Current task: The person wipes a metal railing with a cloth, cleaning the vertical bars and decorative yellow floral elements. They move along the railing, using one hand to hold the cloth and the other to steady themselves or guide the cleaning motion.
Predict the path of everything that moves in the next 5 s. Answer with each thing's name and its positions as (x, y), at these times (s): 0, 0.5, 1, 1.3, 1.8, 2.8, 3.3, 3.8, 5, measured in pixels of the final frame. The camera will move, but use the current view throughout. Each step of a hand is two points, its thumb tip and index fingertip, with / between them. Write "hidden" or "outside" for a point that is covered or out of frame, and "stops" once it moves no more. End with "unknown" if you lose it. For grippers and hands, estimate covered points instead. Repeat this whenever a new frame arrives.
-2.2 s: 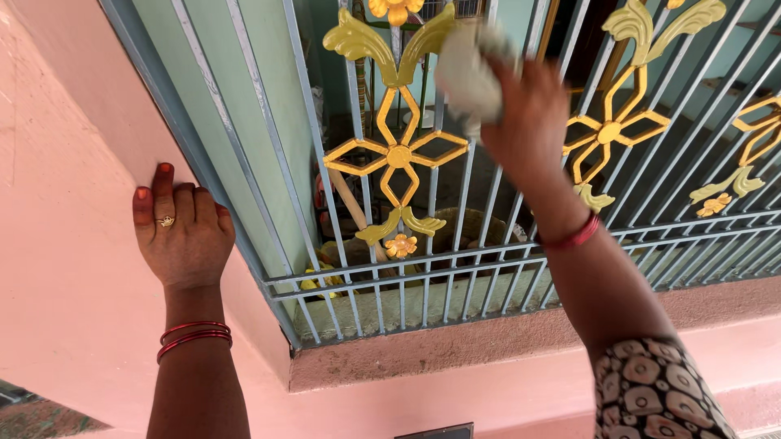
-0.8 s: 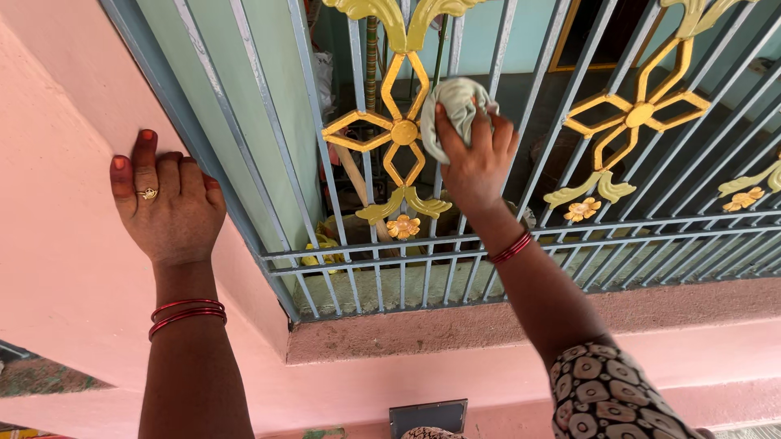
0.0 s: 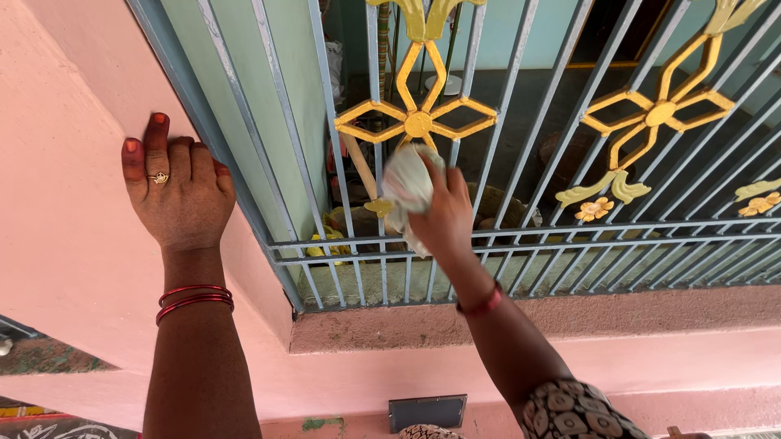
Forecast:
pale green cleaning cloth: (409, 185) (407, 199) (397, 208) (384, 201) (381, 163) (471, 147) (458, 164) (448, 212) (468, 182)
left hand: (188, 166)/(199, 169) (188, 162)/(198, 170) (184, 161)/(195, 169) (189, 161)/(197, 169) (185, 163)/(193, 170) (181, 159)/(187, 163) (181, 163)/(192, 162) (180, 160)/(190, 160) (449, 187)/(447, 164)
right hand: (401, 209)/(424, 162) (408, 199)/(424, 183) (396, 210)/(405, 195) (386, 202)/(393, 171) (400, 180)/(388, 120) (473, 165)/(470, 114) (457, 179)/(460, 127) (437, 226)/(443, 194) (472, 201)/(469, 176)

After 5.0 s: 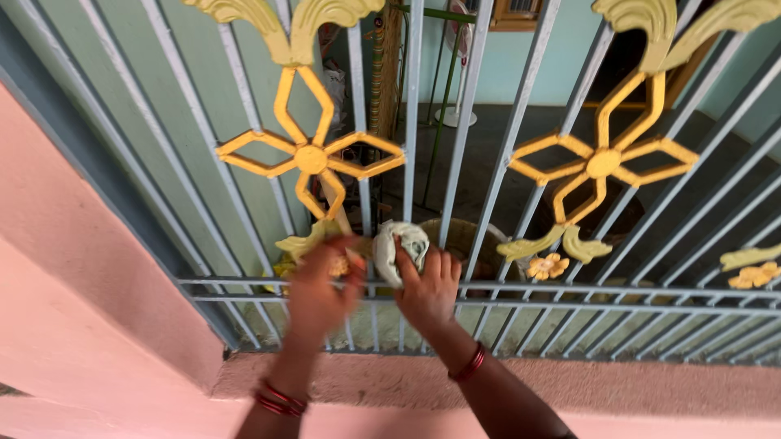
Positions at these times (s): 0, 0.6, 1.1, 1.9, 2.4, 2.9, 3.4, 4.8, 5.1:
pale green cleaning cloth: (400, 251) (418, 260) (441, 23) (431, 56) (433, 103) (424, 279) (439, 176) (481, 227) (587, 65)
left hand: (351, 265)/(350, 237) (458, 289)/(373, 243) (437, 42)/outside (437, 91)/(397, 53) (438, 129)/(411, 96) (430, 297)/(414, 275) (461, 201)/(400, 167) (484, 241)/(457, 211) (564, 100)/(549, 35)
right hand: (406, 273)/(400, 245) (439, 309)/(456, 259) (449, 275)/(465, 233) (433, 278)/(442, 240) (435, 278)/(446, 238) (438, 290)/(447, 241) (480, 298)/(478, 279) (479, 297)/(474, 286) (480, 296)/(474, 285)

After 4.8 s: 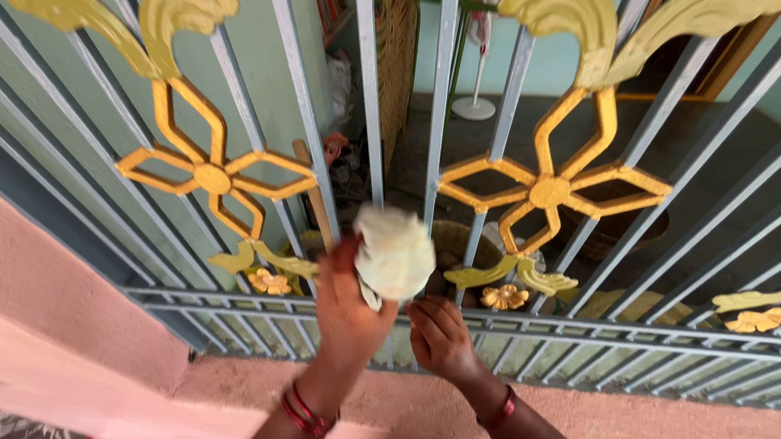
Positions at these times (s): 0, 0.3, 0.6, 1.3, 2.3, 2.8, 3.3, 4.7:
pale green cleaning cloth: (393, 254) (486, 70) (447, 147) (412, 283) (482, 273) (482, 286) (489, 292) (545, 301)
left hand: (400, 268)/(360, 236) (472, 111)/(418, 34) (443, 177)/(406, 124) (417, 310)/(393, 279) (420, 199)/(401, 160) (410, 198)/(391, 158) (408, 199)/(390, 160) (407, 204)/(381, 161)
right hand: (417, 318)/(409, 306) (417, 317)/(410, 305) (418, 319)/(410, 306) (428, 336)/(436, 317) (490, 302)/(479, 288) (466, 307)/(486, 285) (476, 308)/(500, 291) (546, 319)/(560, 302)

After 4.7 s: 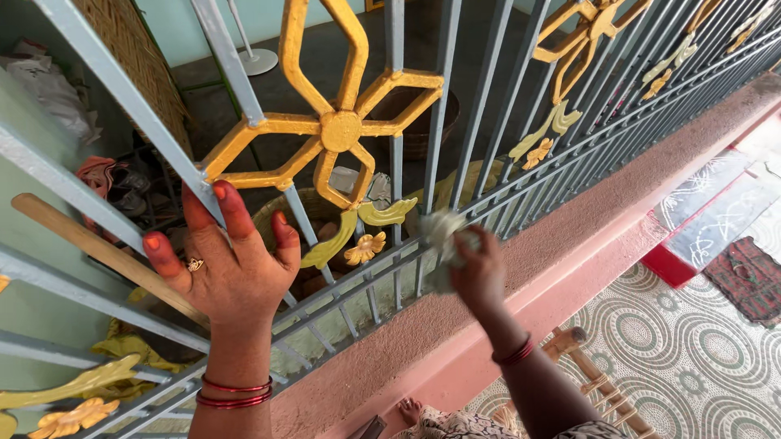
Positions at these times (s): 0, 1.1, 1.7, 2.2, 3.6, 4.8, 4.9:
pale green cleaning cloth: (439, 244) (403, 172) (366, 148) (388, 140) (274, 53) (406, 257) (416, 232)
left hand: (273, 224)/(215, 191) (273, 222)/(222, 191) (272, 225)/(218, 194) (268, 224)/(215, 195) (256, 235)/(206, 203) (242, 233)/(202, 200) (238, 234)/(203, 202)
right hand: (447, 258)/(451, 239) (408, 203)/(413, 182) (388, 181)/(386, 154) (401, 170)/(409, 129) (294, 116)/(264, 68) (408, 272)/(403, 250) (417, 265)/(410, 239)

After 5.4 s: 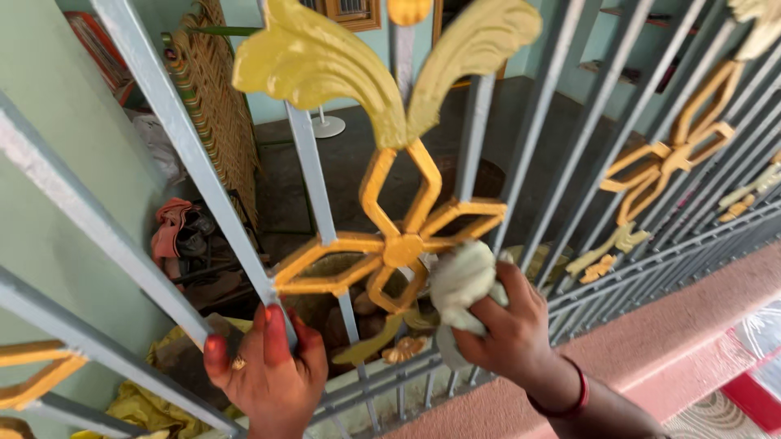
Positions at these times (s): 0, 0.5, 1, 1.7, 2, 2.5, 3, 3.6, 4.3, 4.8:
pale green cleaning cloth: (464, 287) (459, 321) (539, 194) (511, 258) (543, 311) (455, 346) (458, 354) (412, 433) (416, 373) (405, 414)
left hand: (295, 320)/(272, 303) (301, 318)/(283, 303) (327, 302)/(319, 276) (328, 311)/(320, 281) (329, 309)/(315, 280) (316, 310)/(311, 290) (317, 312)/(312, 288) (312, 314)/(308, 294) stops
right hand: (456, 313)/(461, 290) (451, 352)/(451, 326) (501, 220)/(532, 192) (490, 267)/(509, 252) (529, 323)/(531, 310) (464, 373)/(464, 345) (455, 373)/(461, 341) outside/(407, 404) (416, 385)/(401, 367) (410, 422)/(403, 394)

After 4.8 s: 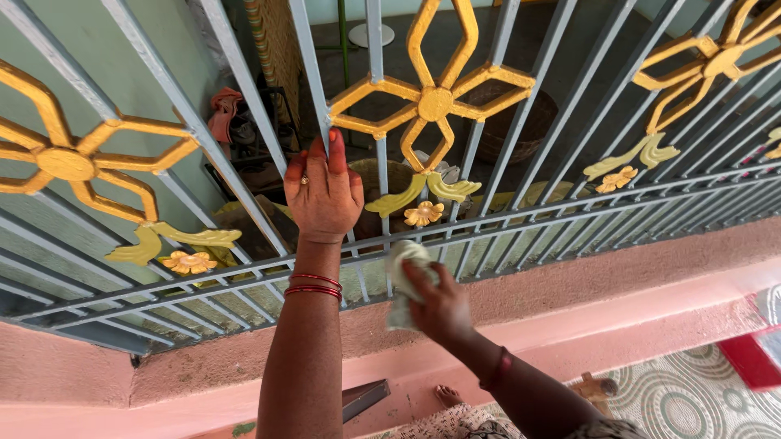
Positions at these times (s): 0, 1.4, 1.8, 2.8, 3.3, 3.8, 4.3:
pale green cleaning cloth: (406, 276) (457, 285) (429, 293) (417, 314) (384, 311) (456, 307) (450, 289)
right hand: (410, 284)/(407, 259) (456, 276)/(472, 255) (433, 273)/(447, 264) (412, 298)/(425, 289) (382, 291)/(397, 282) (455, 294)/(468, 286) (456, 269)/(466, 263)

